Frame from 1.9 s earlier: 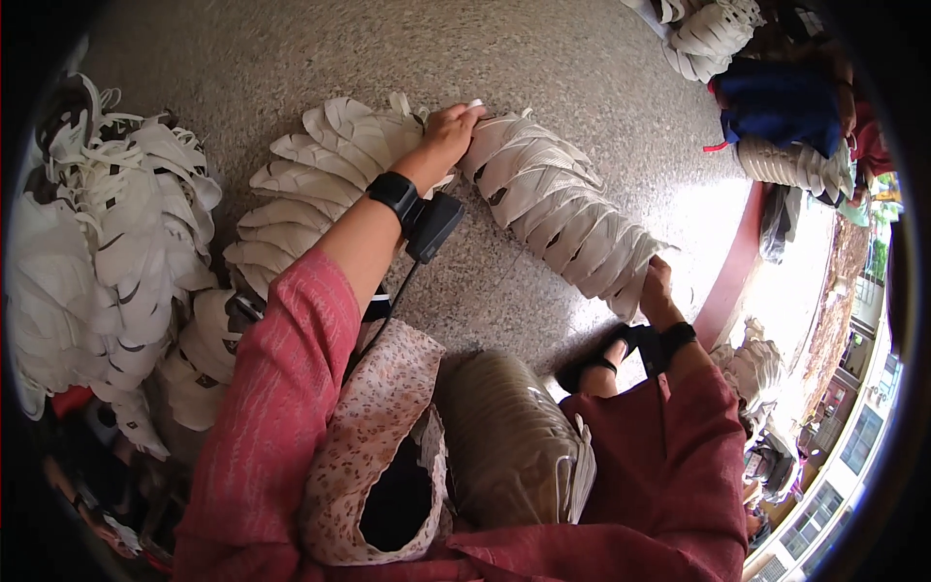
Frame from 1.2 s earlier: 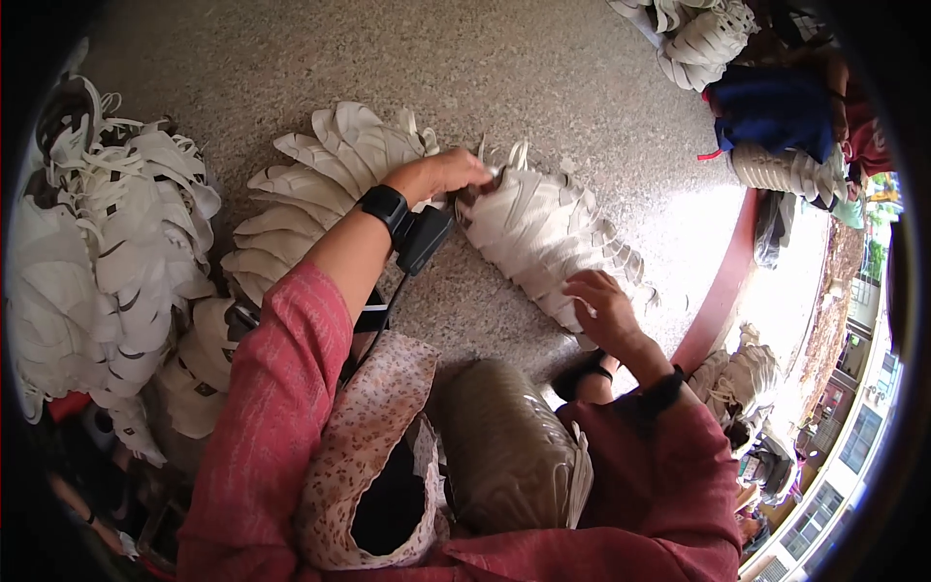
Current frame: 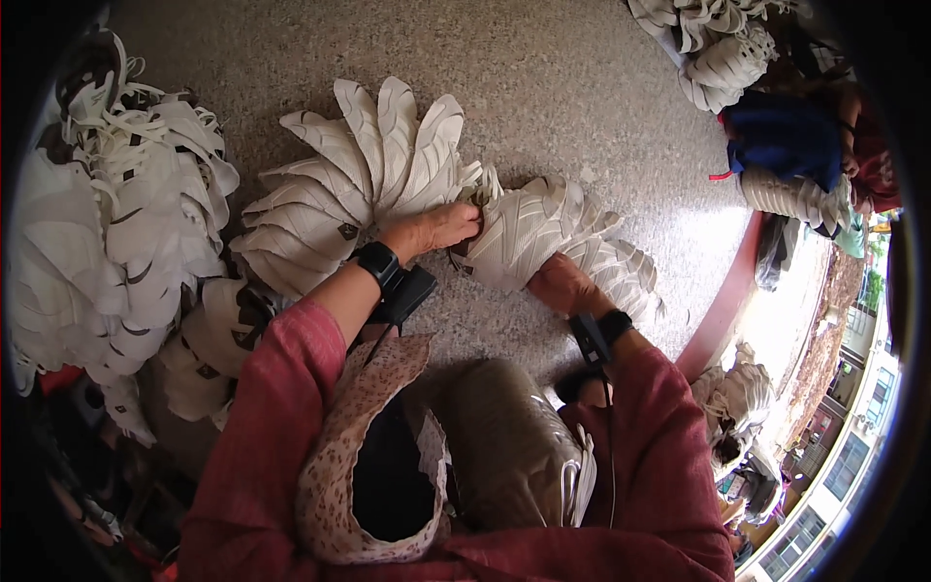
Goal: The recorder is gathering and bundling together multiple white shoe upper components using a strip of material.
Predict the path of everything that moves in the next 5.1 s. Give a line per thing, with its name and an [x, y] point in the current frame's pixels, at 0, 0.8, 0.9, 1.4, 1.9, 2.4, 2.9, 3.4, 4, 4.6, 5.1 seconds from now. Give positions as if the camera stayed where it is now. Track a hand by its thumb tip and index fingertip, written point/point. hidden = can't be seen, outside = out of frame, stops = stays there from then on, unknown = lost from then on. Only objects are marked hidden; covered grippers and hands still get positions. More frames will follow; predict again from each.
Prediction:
long nested stack of white shoe uppers: [550, 236] [528, 233] [541, 234] [533, 247] [529, 252] [531, 248] [532, 247] [532, 243] [553, 255] stops
thin white tying strip: hidden hidden hidden hidden hidden hidden hidden hidden [515, 245] [558, 231] [544, 223]
left hand: [469, 232]/[467, 234] [440, 237]/[451, 237] [440, 239]/[452, 240] [431, 237]/[441, 237] [434, 239]/[436, 237] [434, 234]/[441, 233] [433, 241]/[445, 235] [441, 210]/[440, 206] [493, 275]/[495, 266] [522, 250]/[519, 246] [520, 227]/[509, 233]
right hand: [516, 260]/[502, 243] [509, 264]/[493, 243] [507, 273]/[492, 249] [490, 251]/[472, 244] [485, 261]/[466, 249] [489, 253]/[469, 247] [500, 247]/[480, 241] [472, 268]/[465, 242] [550, 239]/[539, 248] [607, 255]/[583, 262] [561, 298]/[561, 277]

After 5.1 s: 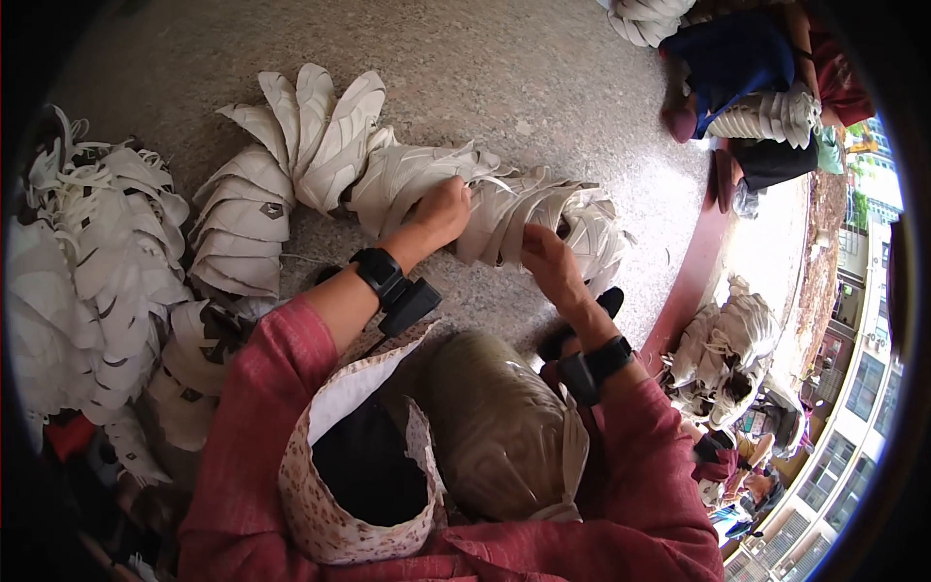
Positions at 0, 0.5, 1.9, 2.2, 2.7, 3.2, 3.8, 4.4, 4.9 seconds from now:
long nested stack of white shoe uppers: [498, 215] [497, 221] [483, 225] [481, 232] [481, 236] [481, 220] [476, 209] stops
thin white tying strip: [489, 182] [480, 186] hidden hidden hidden hidden hidden [534, 258] [523, 246]
left hand: [464, 191]/[456, 199] [455, 194]/[448, 202] [453, 221]/[458, 228] [445, 228]/[457, 226] [445, 230]/[451, 222] [453, 209]/[445, 195] [489, 291]/[495, 286] [519, 274]/[524, 258] [518, 258]/[511, 260]
right hand: [520, 254]/[517, 234] [589, 259]/[587, 246] [523, 263]/[510, 250] [508, 272]/[497, 256] [490, 280]/[481, 261] [497, 257]/[489, 238] [506, 245]/[500, 235] [554, 259]/[543, 261] [617, 288]/[607, 282]

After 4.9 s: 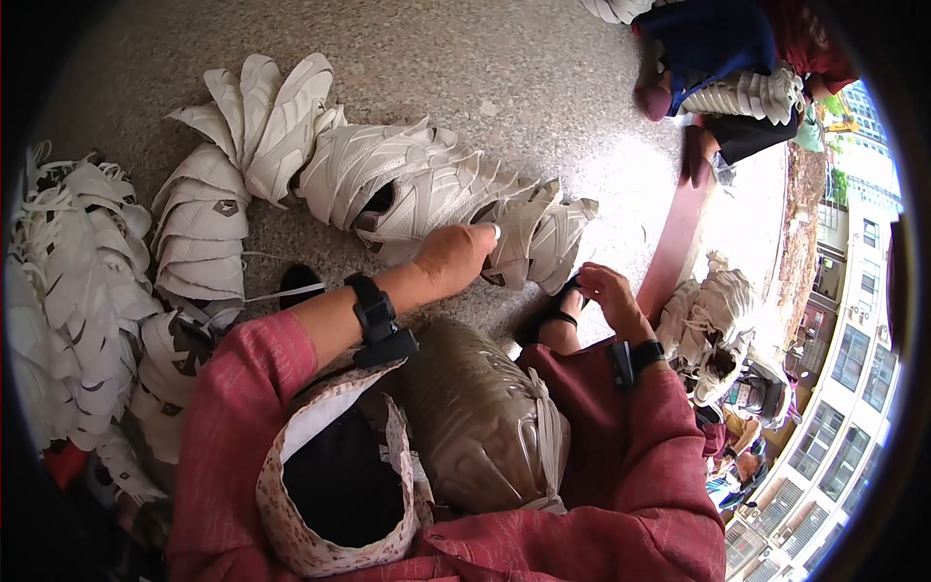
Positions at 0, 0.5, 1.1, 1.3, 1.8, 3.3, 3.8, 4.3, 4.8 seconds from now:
long nested stack of white shoe uppers: [451, 194] [449, 189] [441, 187] [445, 186] [443, 185] [436, 194] [436, 195] [426, 191] [428, 196]
thin white tying strip: [495, 231] [488, 211] [487, 210] [491, 211] [489, 208] hidden hidden hidden hidden
left hand: [489, 244]/[482, 246] [483, 223]/[480, 233] [483, 228]/[479, 237] [486, 228]/[482, 239] [483, 223]/[478, 233] [462, 253]/[489, 239] [461, 248]/[481, 236] [456, 246]/[454, 236] [482, 284]/[520, 272]
right hand: [595, 271]/[585, 264] [568, 275]/[560, 268] [550, 260]/[547, 254] [534, 287]/[538, 277] [500, 256]/[502, 251] [529, 283]/[513, 265] [537, 261]/[521, 245] [533, 274]/[518, 258] [511, 268]/[505, 249]

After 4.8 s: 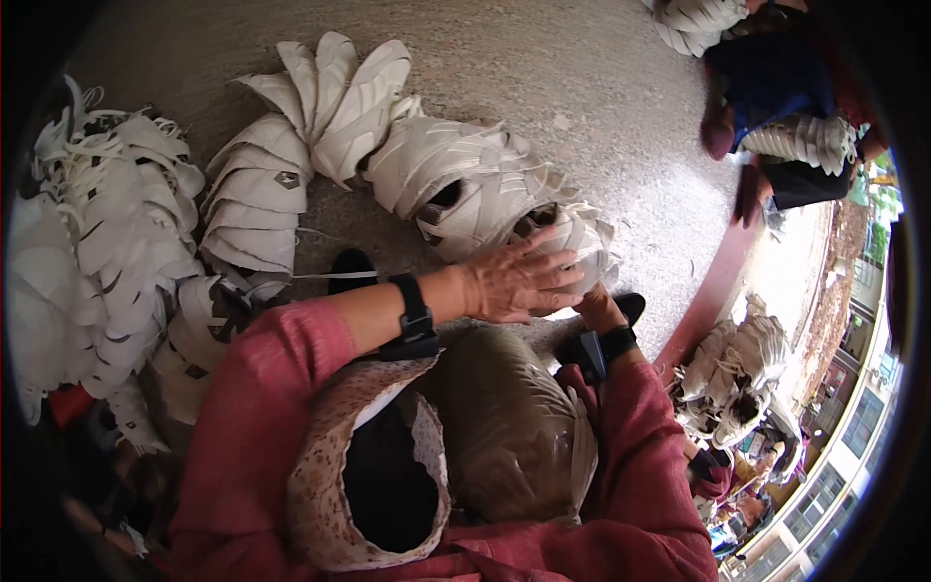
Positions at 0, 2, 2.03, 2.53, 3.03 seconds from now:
long nested stack of white shoe uppers: [495, 201] [477, 166] [477, 166] [471, 180] [454, 145]
fanned stack of white shoe uppers: [285, 143] [288, 125] [283, 124] [265, 173] [279, 108]
thin white tying strip: hidden [587, 201] [580, 201] [502, 243] [527, 118]
left hand: [537, 298]/[577, 291] [353, 160]/[353, 162] [361, 173]/[360, 175] [371, 285]/[363, 300] [429, 96]/[433, 135]
right hand: [563, 285]/[559, 264] [582, 213]/[574, 215] [577, 214]/[571, 215] [523, 256]/[518, 264] [557, 123]/[543, 128]

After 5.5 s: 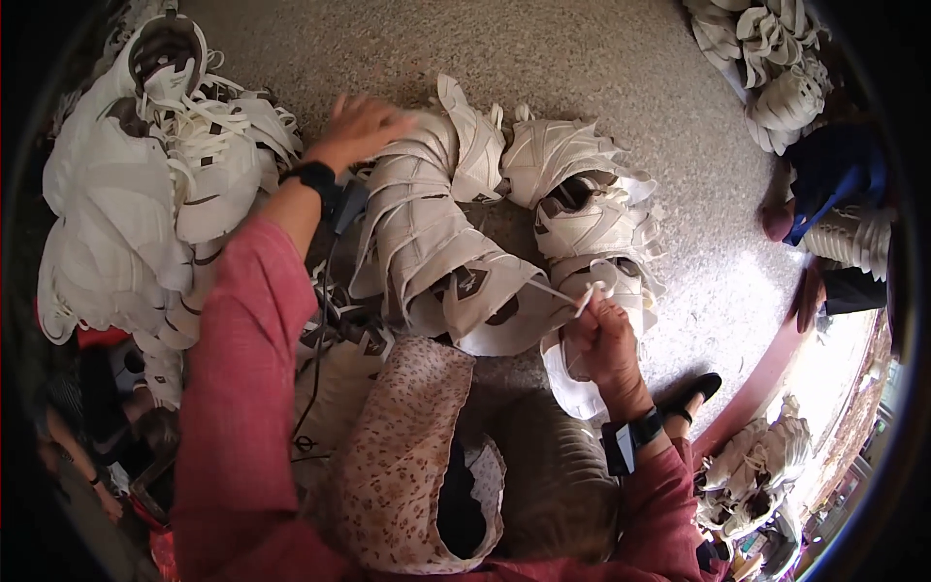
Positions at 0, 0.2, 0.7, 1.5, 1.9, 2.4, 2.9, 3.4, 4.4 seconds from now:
long nested stack of white shoe uppers: [594, 221] [607, 217] [628, 218] [630, 219] [630, 219] [630, 219] [630, 219] [630, 219] [616, 237]
fanned stack of white shoe uppers: [422, 226] [452, 244] [467, 283] [481, 239] [481, 239] [481, 239] [481, 239] [481, 239] [472, 247]
thin white tying strip: [564, 297] [609, 284] [609, 308] [604, 306] [629, 309] [617, 316] [622, 314] [634, 332] [603, 328]
left hand: [423, 116]/[410, 90] [412, 171]/[418, 182] [562, 213]/[570, 130] [596, 279]/[608, 264] [616, 307]/[621, 306] [618, 315]/[622, 320] [612, 316]/[607, 319] [629, 328]/[627, 331] [577, 273]/[570, 286]
right hand: [599, 291]/[588, 311] [648, 281]/[644, 286] [608, 311]/[595, 325] [638, 301]/[617, 310] [637, 312]/[625, 309] [619, 322]/[629, 321] [634, 321]/[628, 319] [634, 338]/[621, 345] [669, 361]/[667, 357]

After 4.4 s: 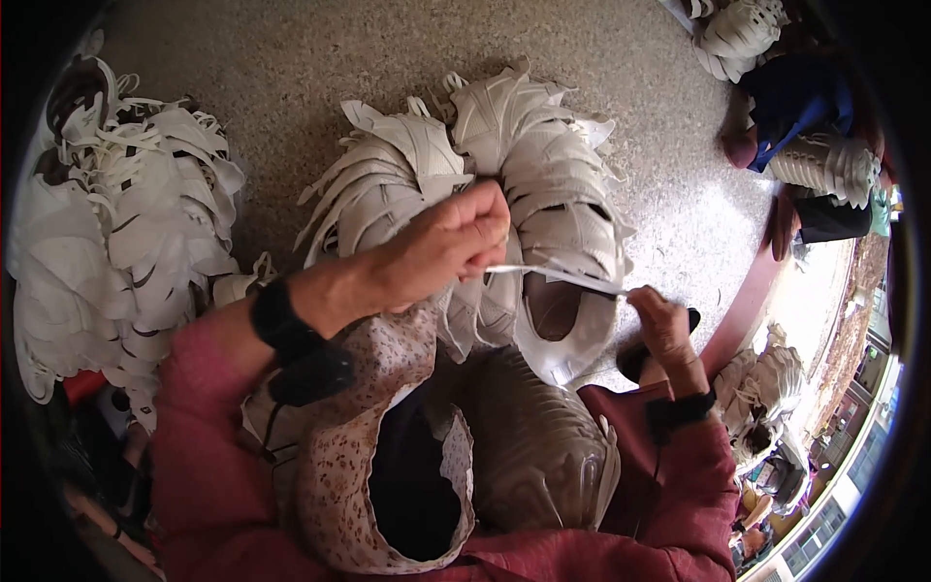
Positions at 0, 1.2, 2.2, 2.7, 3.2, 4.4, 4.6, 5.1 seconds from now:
long nested stack of white shoe uppers: [553, 175] [561, 184] [569, 171] [569, 171] [569, 171] [609, 147] [609, 146] [623, 165]
fanned stack of white shoe uppers: [386, 211] [406, 219] [406, 219] [406, 219] [406, 219] [472, 180] [484, 199] [507, 230]
thin white tying strip: [553, 275] [533, 233] [563, 223] [543, 245] [538, 247] hidden hidden hidden
left hand: [505, 220]/[498, 234] [539, 259]/[543, 279] [572, 241]/[576, 259] [570, 219]/[583, 206] [392, 279]/[353, 213] [441, 129]/[429, 108] [434, 157]/[427, 161] [439, 132]/[470, 99]
right hand: [636, 302]/[633, 297] [598, 285]/[608, 269] [553, 276]/[551, 258] [534, 264]/[529, 263] [536, 274]/[527, 287] [544, 255]/[529, 245] [537, 281]/[529, 250] [567, 300]/[558, 278]

